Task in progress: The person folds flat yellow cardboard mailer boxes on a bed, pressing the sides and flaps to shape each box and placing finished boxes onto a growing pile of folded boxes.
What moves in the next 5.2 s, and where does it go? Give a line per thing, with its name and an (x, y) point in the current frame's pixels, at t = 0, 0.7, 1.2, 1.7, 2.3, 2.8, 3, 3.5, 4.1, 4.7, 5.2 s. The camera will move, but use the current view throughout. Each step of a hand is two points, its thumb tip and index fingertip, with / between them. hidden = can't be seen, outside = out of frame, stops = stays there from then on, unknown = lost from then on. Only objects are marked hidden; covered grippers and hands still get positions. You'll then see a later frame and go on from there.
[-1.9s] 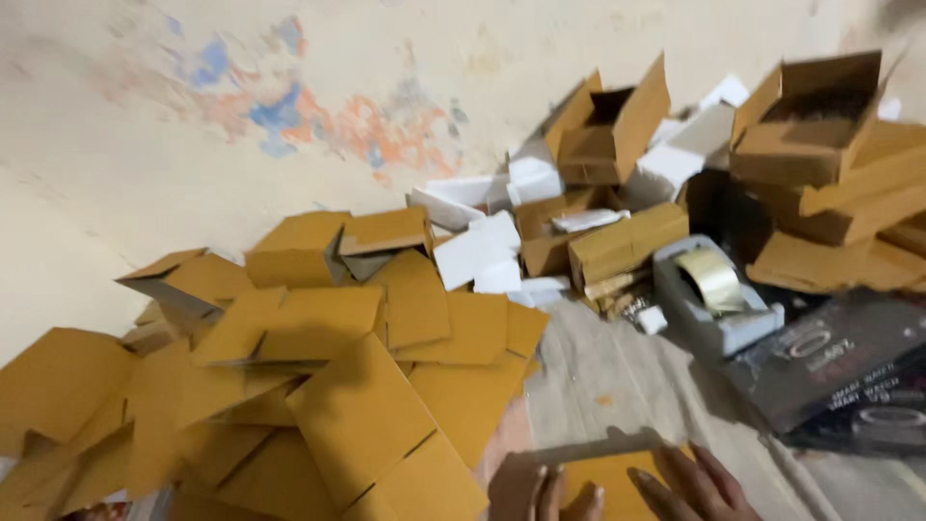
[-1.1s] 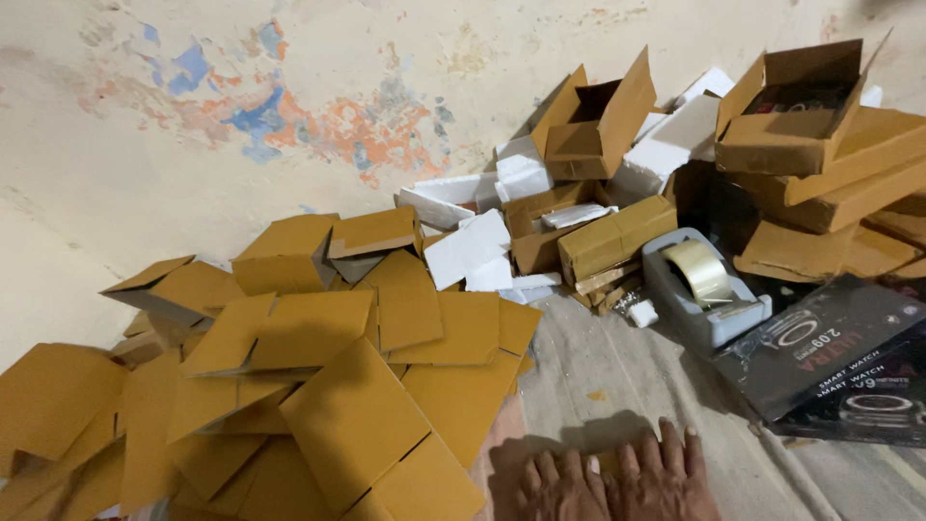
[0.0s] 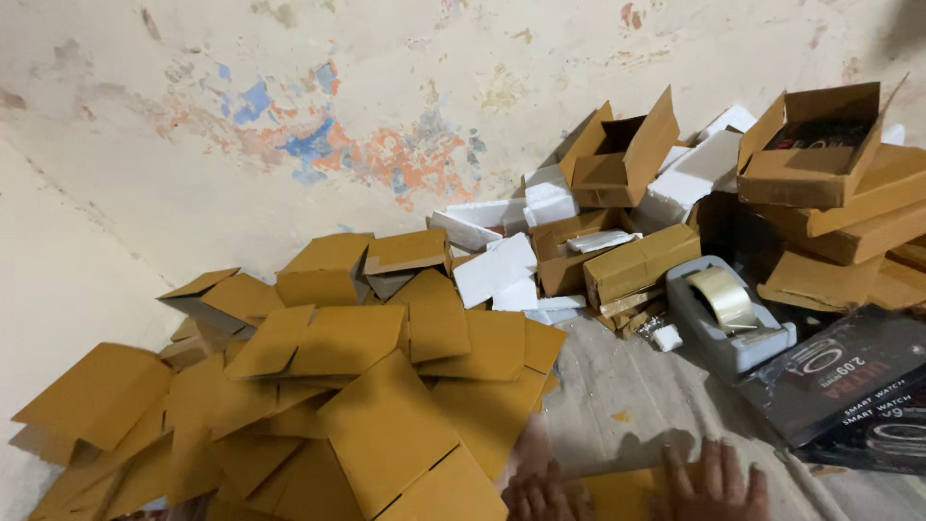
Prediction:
yellow cardboard mailer box: (629, 501) outside outside outside outside outside outside outside outside hidden hidden
yellow cardboard mailer box: (409, 449) (409, 449) (409, 449) (409, 449) (409, 449) (409, 449) (409, 449) (409, 449) (409, 449) (409, 449) (396, 435)
left hand: (595, 454)/(564, 425) (532, 512)/(499, 492) outside/(474, 510) (512, 519)/(478, 507) (506, 510)/(493, 512) (515, 520)/(489, 489) (508, 511)/(485, 475) outside/(489, 485) outside (386, 506)/(309, 497) (365, 480)/(356, 470)
right hand: (657, 477)/(673, 435) outside/(577, 454) outside/(578, 501) (553, 514)/(581, 501) outside/(589, 500) outside/(594, 484) outside/(593, 476) outside/(593, 472) outside/(647, 487) outside (557, 516)/(595, 426)

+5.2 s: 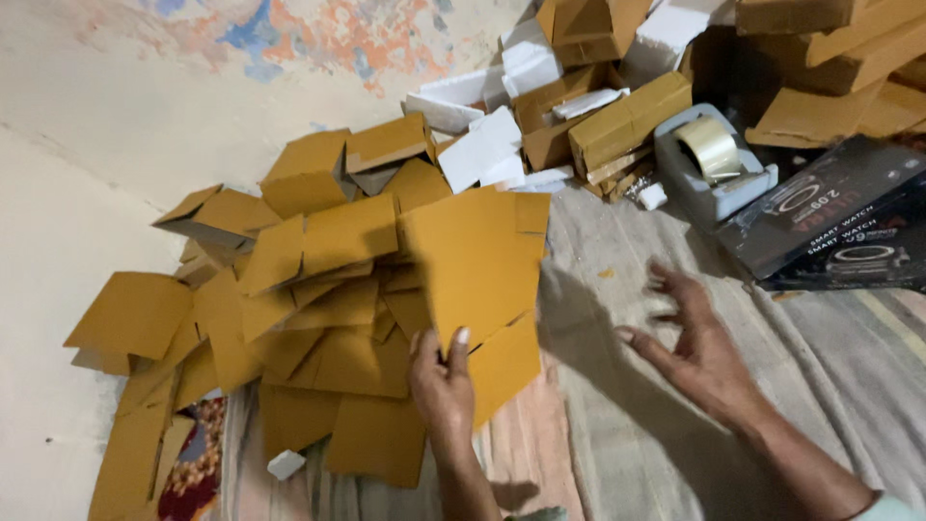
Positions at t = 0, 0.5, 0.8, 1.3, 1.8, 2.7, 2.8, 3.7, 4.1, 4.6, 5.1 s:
yellow cardboard mailer box: (475, 304) (631, 343) (601, 336) (610, 354) (604, 338) (611, 343) (606, 345) (604, 350) (609, 346) (619, 351) (608, 355)
left hand: (466, 337)/(454, 332) (527, 326)/(494, 305) (501, 335)/(478, 319) (584, 439)/(496, 367) (578, 418)/(506, 334) (567, 350)/(535, 318) (569, 356)/(551, 324) (571, 315)/(555, 290) (588, 308)/(579, 316) (574, 317)/(561, 317) (574, 318)/(565, 317)
right hand: (629, 338)/(654, 271) (719, 309)/(710, 298) (689, 294)/(674, 269) (734, 275)/(665, 261) (700, 351)/(682, 286) (650, 301)/(650, 273) (646, 307)/(653, 282) (612, 319)/(615, 273) (594, 322)/(616, 313) (601, 316)/(619, 302) (615, 314)/(628, 299)

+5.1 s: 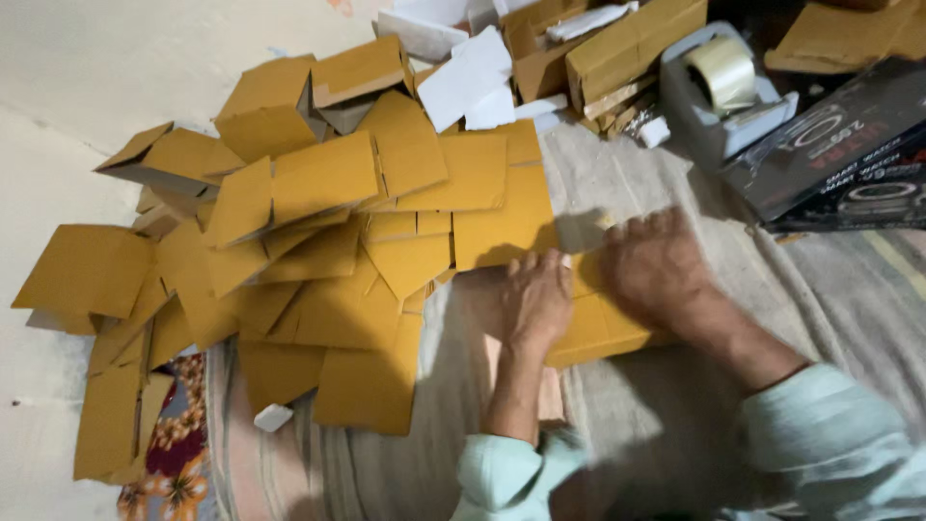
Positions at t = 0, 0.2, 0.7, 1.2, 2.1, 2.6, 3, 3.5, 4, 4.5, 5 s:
yellow cardboard mailer box: (600, 301) (602, 302) (615, 295) (612, 290) (603, 298) (594, 271) (599, 310) (612, 316) (616, 339) (614, 314) (615, 321)
left hand: (565, 262)/(556, 261) (563, 274)/(549, 255) (588, 345)/(569, 282) (601, 347)/(579, 275) (553, 300)/(544, 288) (567, 323)/(489, 260) (543, 373)/(499, 307) (581, 392)/(579, 350) (548, 311)/(526, 284) (561, 293)/(533, 266) (514, 308)/(540, 278)
right hand: (610, 258)/(624, 242) (620, 257)/(631, 236) (606, 344)/(590, 274) (612, 350)/(609, 270) (642, 267)/(678, 244) (661, 287)/(671, 222) (705, 279)/(663, 266) (700, 296)/(682, 266) (675, 311)/(671, 255) (648, 280)/(667, 245) (670, 297)/(646, 271)

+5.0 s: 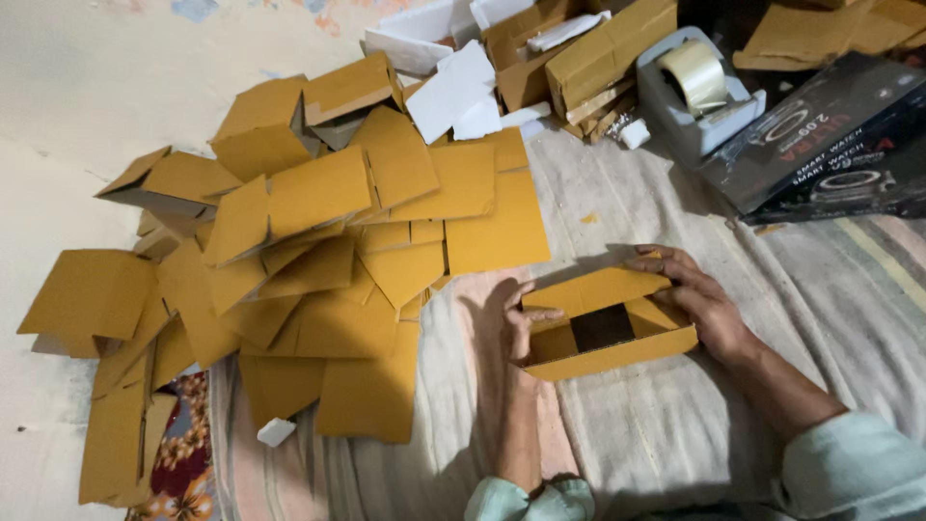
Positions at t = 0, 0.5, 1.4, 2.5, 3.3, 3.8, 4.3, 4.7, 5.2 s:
left hand: (505, 312)/(530, 281) (496, 321)/(534, 287) (530, 338)/(528, 294) (575, 311)/(552, 278) (565, 283)/(556, 288) (616, 276)/(604, 277) (626, 273)/(618, 275) (558, 283)/(548, 282) (611, 274)/(596, 275)
right hand: (658, 293)/(633, 268) (644, 293)/(658, 246) (596, 329)/(612, 272) (582, 300)/(592, 257) (646, 282)/(642, 253) (641, 285)/(649, 257) (645, 276)/(650, 252) (657, 272)/(648, 252) (655, 276)/(657, 253)

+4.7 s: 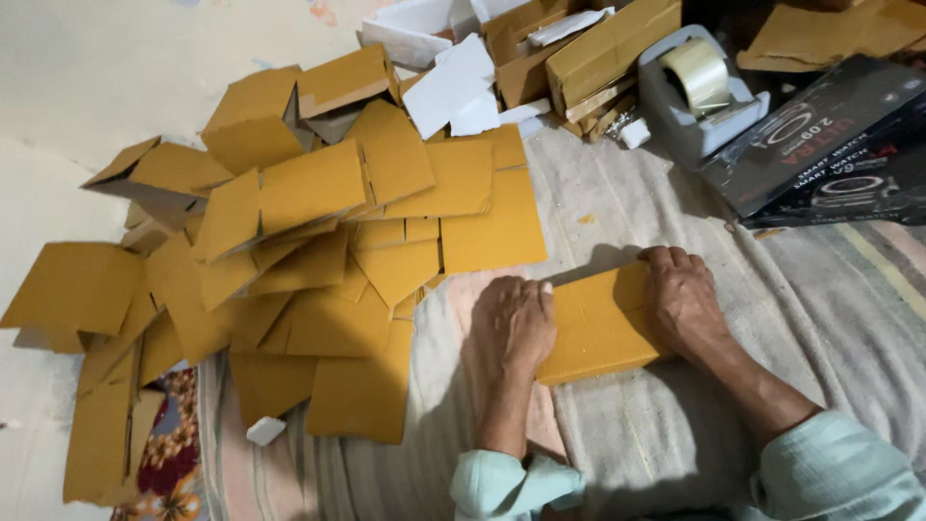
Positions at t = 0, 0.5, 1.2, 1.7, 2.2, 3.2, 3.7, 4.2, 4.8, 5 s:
yellow cardboard mailer box: (605, 321) (615, 318) (602, 321) (599, 321) (588, 332) (596, 327) (591, 330) (595, 327) stops
left hand: (552, 285)/(542, 284) (606, 277)/(591, 277) (548, 286)/(545, 286) (543, 283)/(541, 281) (540, 300)/(533, 294) (593, 374)/(562, 302) (585, 394)/(546, 312) (589, 384)/(538, 310) (580, 328)/(553, 288) (569, 305)/(558, 288)
right hand: (653, 275)/(644, 254) (651, 280)/(654, 256) (629, 276)/(635, 264) (601, 278)/(613, 270) (593, 286)/(599, 278) (588, 355)/(595, 282) (610, 381)/(597, 283) (645, 377)/(613, 280) (601, 335)/(601, 272) (584, 308)/(589, 286)

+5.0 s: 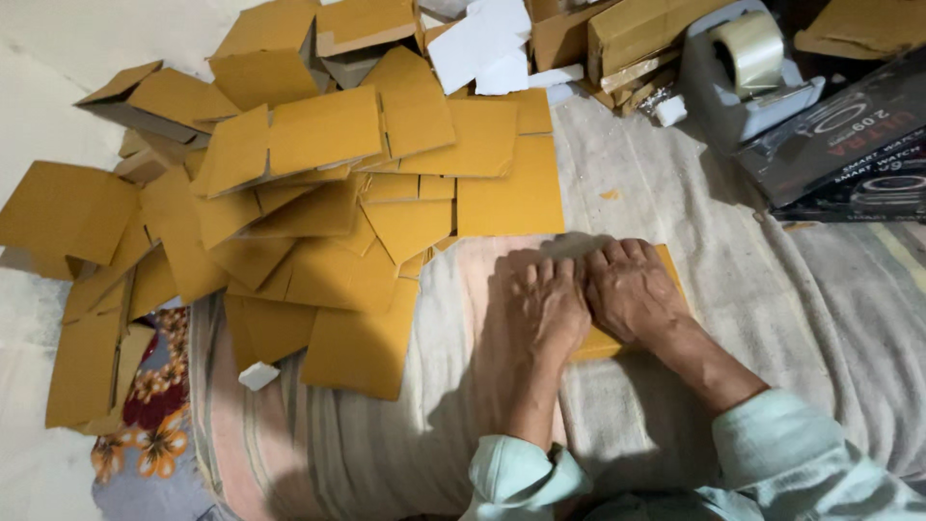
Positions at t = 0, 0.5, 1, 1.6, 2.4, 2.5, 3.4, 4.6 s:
left hand: (575, 283)/(566, 265) (580, 271)/(569, 276) (571, 295)/(540, 257) (567, 275)/(549, 255) (597, 272)/(578, 246) (596, 276)/(574, 254) (549, 273)/(520, 245) (572, 269)/(560, 264)
right hand: (592, 287)/(600, 266) (604, 283)/(616, 263) (640, 264)/(650, 224) (602, 265)/(620, 245) (606, 282)/(616, 242) (608, 284)/(619, 246) (640, 262)/(660, 221) (617, 264)/(628, 253)

